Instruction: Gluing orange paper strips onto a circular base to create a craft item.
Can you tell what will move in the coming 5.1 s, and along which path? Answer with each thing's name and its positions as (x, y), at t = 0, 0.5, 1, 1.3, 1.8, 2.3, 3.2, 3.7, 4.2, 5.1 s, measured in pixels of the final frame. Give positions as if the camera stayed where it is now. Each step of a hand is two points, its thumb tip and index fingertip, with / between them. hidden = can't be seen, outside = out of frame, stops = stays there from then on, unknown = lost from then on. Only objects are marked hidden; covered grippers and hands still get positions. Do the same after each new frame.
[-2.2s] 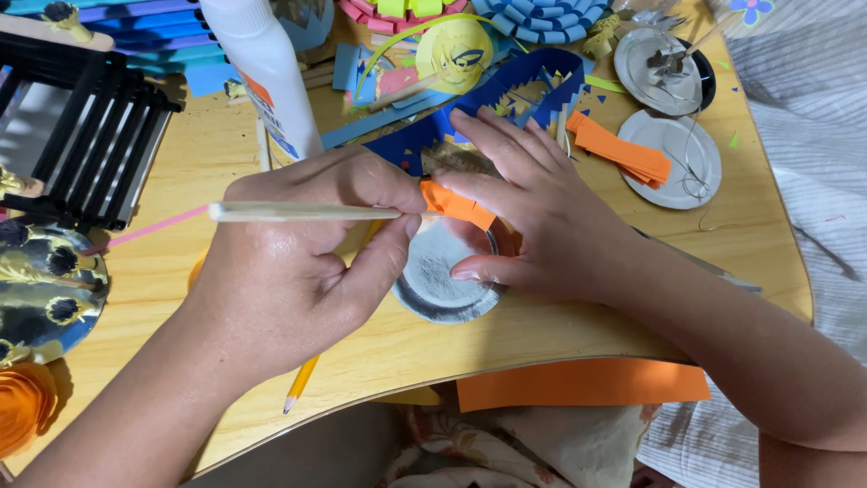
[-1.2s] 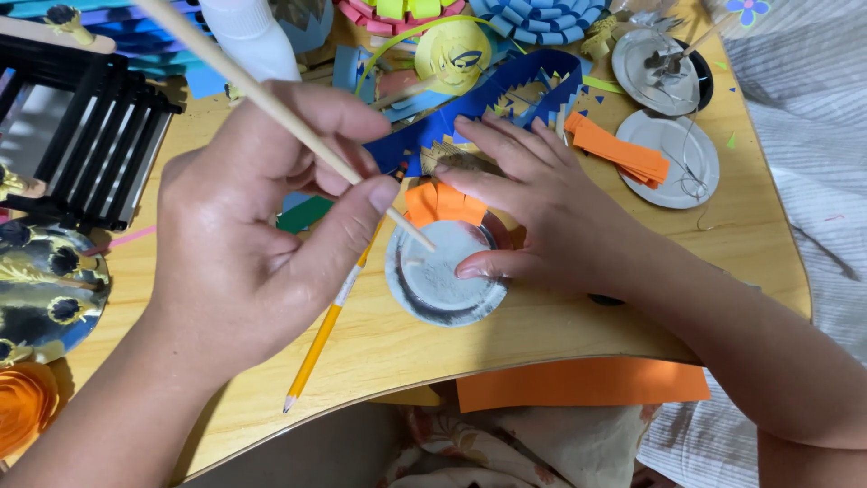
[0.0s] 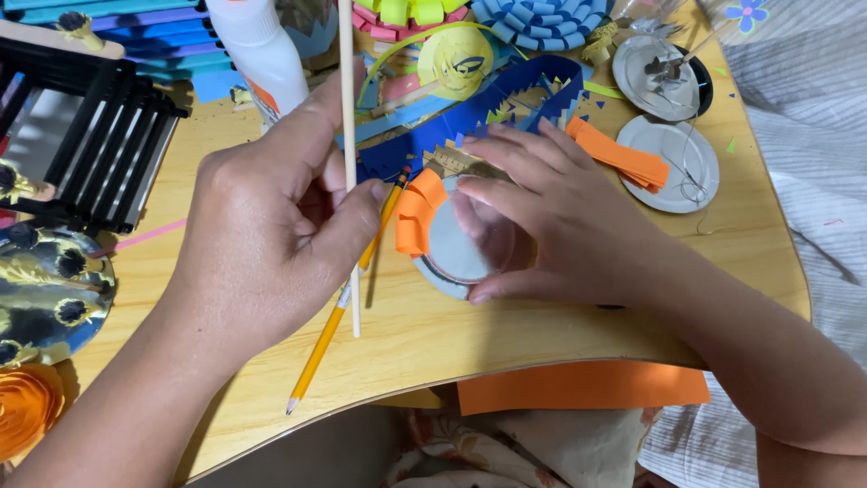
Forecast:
wooden stick: (351, 165) (351, 163) (340, 143) (329, 127) (367, 149) (367, 147) (360, 148) (355, 151) (366, 145) (354, 139)
left hand: (366, 193)/(379, 62) (365, 195)/(378, 65) (362, 171)/(352, 59) (365, 157)/(343, 67) (402, 195)/(394, 158) (409, 194)/(393, 170) (410, 189)/(390, 167) (403, 188)/(384, 175) (423, 204)/(360, 214) (396, 179)/(353, 205)
right hand: (474, 306)/(462, 189) (492, 310)/(453, 179) (506, 295)/(444, 215) (524, 268)/(452, 252) (480, 279)/(452, 272) (472, 281)/(442, 272) (473, 282)/(442, 279) (473, 281)/(441, 276) (474, 281)/(458, 274) (463, 280)/(429, 264)

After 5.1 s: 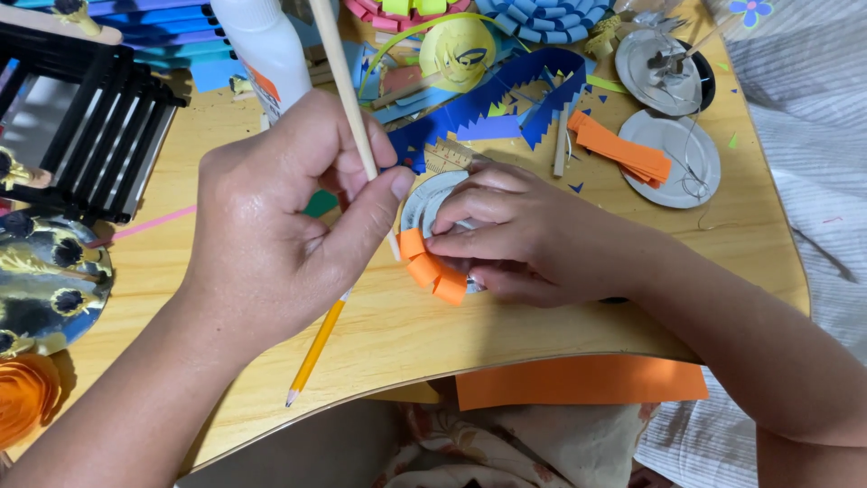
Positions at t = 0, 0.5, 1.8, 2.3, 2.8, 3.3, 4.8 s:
wooden stick: (358, 127) (339, 129) (376, 140) (355, 147) (384, 148) (328, 142) (333, 126)
left hand: (399, 169)/(356, 195) (387, 158)/(348, 180) (422, 200)/(379, 215) (417, 196)/(389, 205) (431, 208)/(386, 227) (399, 175)/(374, 180) (400, 173)/(352, 212)
right hand: (465, 272)/(430, 257) (467, 272)/(431, 254) (477, 266)/(436, 274) (479, 273)/(459, 264) (478, 275)/(441, 271) (480, 266)/(453, 270) (456, 244)/(432, 223)

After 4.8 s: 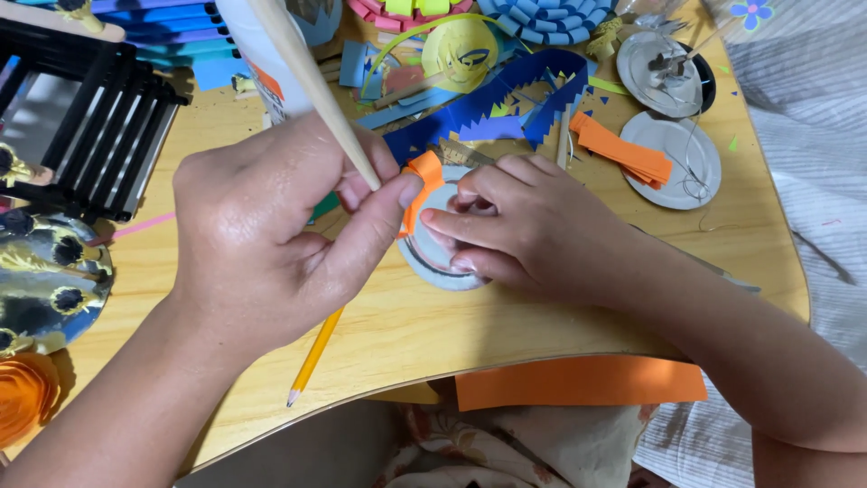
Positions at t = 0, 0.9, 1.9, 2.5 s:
wooden stick: (339, 125) (336, 351) (337, 341) (330, 347)
round silver base with orange paper loops: (452, 225) (463, 210) stops
left hand: (405, 172)/(356, 211) (384, 300)/(361, 297) (398, 280)/(372, 284) (395, 282)/(372, 285)
right hand: (458, 244)/(434, 223) (474, 239)/(447, 212) stops

